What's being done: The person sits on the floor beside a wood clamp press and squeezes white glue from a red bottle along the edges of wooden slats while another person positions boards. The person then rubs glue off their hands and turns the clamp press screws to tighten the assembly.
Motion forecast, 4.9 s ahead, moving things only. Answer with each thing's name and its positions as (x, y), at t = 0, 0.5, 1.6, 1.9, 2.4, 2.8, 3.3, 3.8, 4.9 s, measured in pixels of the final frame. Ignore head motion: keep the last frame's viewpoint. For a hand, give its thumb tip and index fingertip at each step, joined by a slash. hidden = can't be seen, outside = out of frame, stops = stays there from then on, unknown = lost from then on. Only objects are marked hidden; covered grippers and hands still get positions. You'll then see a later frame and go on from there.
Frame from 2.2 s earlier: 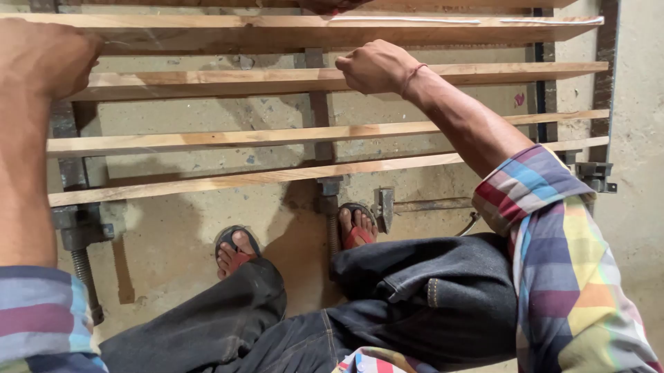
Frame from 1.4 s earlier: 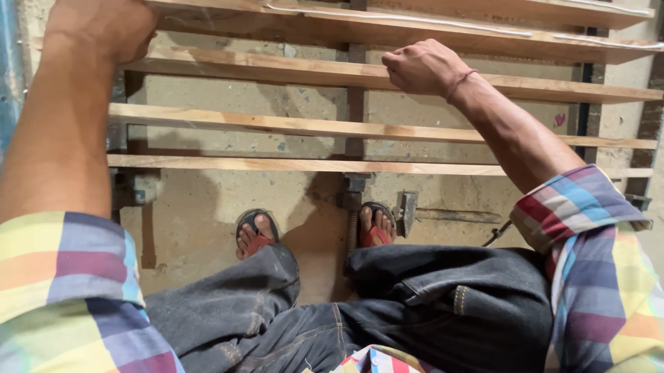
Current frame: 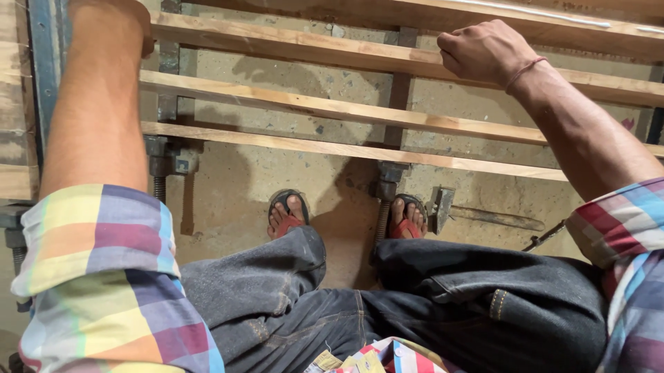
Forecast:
left hand: (119, 49)/(110, 33) (173, 82)/(160, 74) (365, 226)/(354, 211) (362, 221)/(351, 206) (363, 216)/(349, 200) (357, 213)/(339, 196) (351, 210)/(332, 193) (349, 206)/(337, 191) (302, 228)/(297, 228)
right hand: (444, 41)/(463, 56) (440, 43)/(459, 59) (362, 140)/(367, 130) (364, 135)/(370, 127) (368, 141)/(373, 131) (376, 139)/(375, 130) (372, 141)/(373, 132) (372, 141)/(371, 131) outside

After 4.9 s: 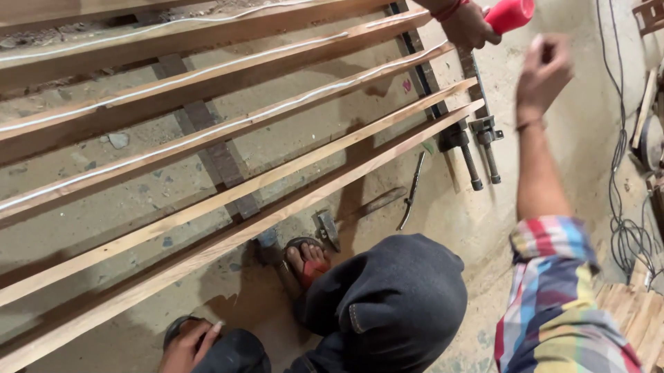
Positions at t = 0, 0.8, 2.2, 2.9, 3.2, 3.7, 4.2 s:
red glue bottle with white cap: (506, 16) (519, 51) outside outside outside outside (133, 156)
left hand: (215, 327)/(210, 330) (218, 328)/(215, 327) (221, 327)/(221, 319) (209, 332)/(212, 330) outside outside (122, 171)/(101, 152)
right hand: (538, 41)/(536, 45) (520, 23)/(517, 29) outside outside outside outside (164, 155)/(118, 122)

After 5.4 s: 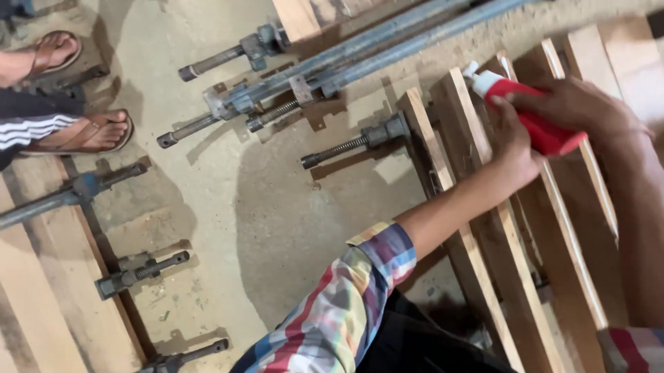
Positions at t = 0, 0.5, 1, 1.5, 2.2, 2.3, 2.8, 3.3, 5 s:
red glue bottle with white cap: (527, 112) (509, 85) (518, 108) (524, 148) (536, 230) (537, 243) (551, 310) outside outside
left hand: (496, 97)/(522, 102) (474, 75)/(510, 74) (483, 95)/(521, 92) (500, 136)/(526, 138) (513, 215)/(527, 227) (515, 228)/(525, 239) (527, 296)/(529, 308) (513, 354)/(497, 365) (529, 323)/(510, 337)
right hand: (515, 103)/(523, 94) (489, 70)/(513, 64) (503, 93)/(521, 83) (517, 135)/(533, 125) (532, 215)/(546, 200) (533, 229)/(548, 215) (547, 310)/(561, 294) outside outside

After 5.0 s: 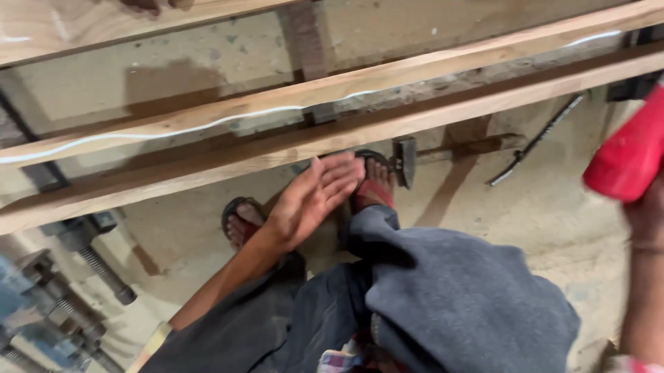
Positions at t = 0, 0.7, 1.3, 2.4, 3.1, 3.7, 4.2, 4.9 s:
red glue bottle with white cap: (633, 150) (382, 167) (203, 217) (219, 214) (221, 216) (218, 214) (219, 217) (222, 219)
left hand: (317, 162)/(349, 160) (389, 207)/(398, 141) (233, 224)/(215, 209) (241, 215)/(222, 204) (245, 217)/(221, 203) (243, 217)/(219, 204) (244, 218)/(221, 206) (247, 221)/(225, 209)
right hand: outside/(633, 135) (393, 154)/(379, 139) (588, 40)/(560, 41) (635, 21)/(561, 65) (622, 27)/(552, 72) (588, 32)/(516, 76) (533, 46)/(474, 91) (409, 135)/(411, 83)

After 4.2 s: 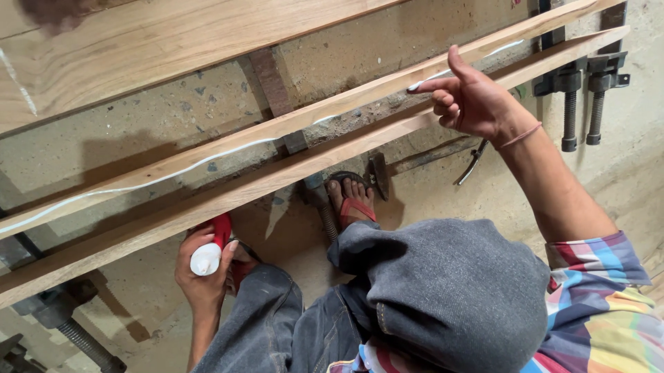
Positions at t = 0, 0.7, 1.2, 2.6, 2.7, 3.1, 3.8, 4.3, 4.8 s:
red glue bottle with white cap: (211, 248) (213, 249) (214, 250) (208, 247) (207, 246) (194, 217) (188, 232) (185, 247) (178, 262)
left hand: (234, 244)/(210, 237) (238, 246)/(215, 239) (238, 246)/(218, 239) (233, 243)/(210, 236) (232, 242)/(209, 235) (218, 213)/(197, 204) (212, 220)/(188, 215) (211, 242)/(188, 234) (201, 256)/(177, 250)
right hand: (455, 46)/(417, 90) (369, 138)/(361, 93) (361, 154)/(346, 100) (458, 53)/(419, 90) (449, 51)/(411, 89) (422, 33)/(393, 78) (363, 51)/(325, 97) (379, 69)/(370, 69) (420, 103)/(395, 84)

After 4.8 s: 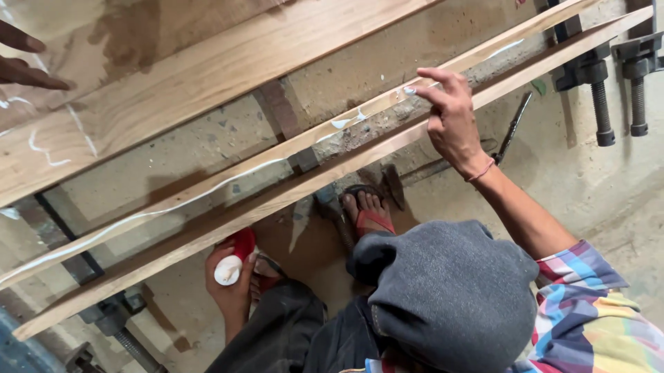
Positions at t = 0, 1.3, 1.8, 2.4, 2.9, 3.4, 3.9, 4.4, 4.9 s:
red glue bottle with white cap: (233, 260) (210, 220) (208, 211) (237, 218) (221, 208) (224, 206) (134, 247) outside outside
left hand: (252, 255)/(233, 249) (226, 208)/(200, 200) (236, 212)/(211, 200) (256, 214)/(231, 201) (243, 204)/(216, 191) (245, 208)/(219, 187) (163, 253)/(133, 213) outside unknown
right hand: (436, 104)/(411, 90) outside unknown

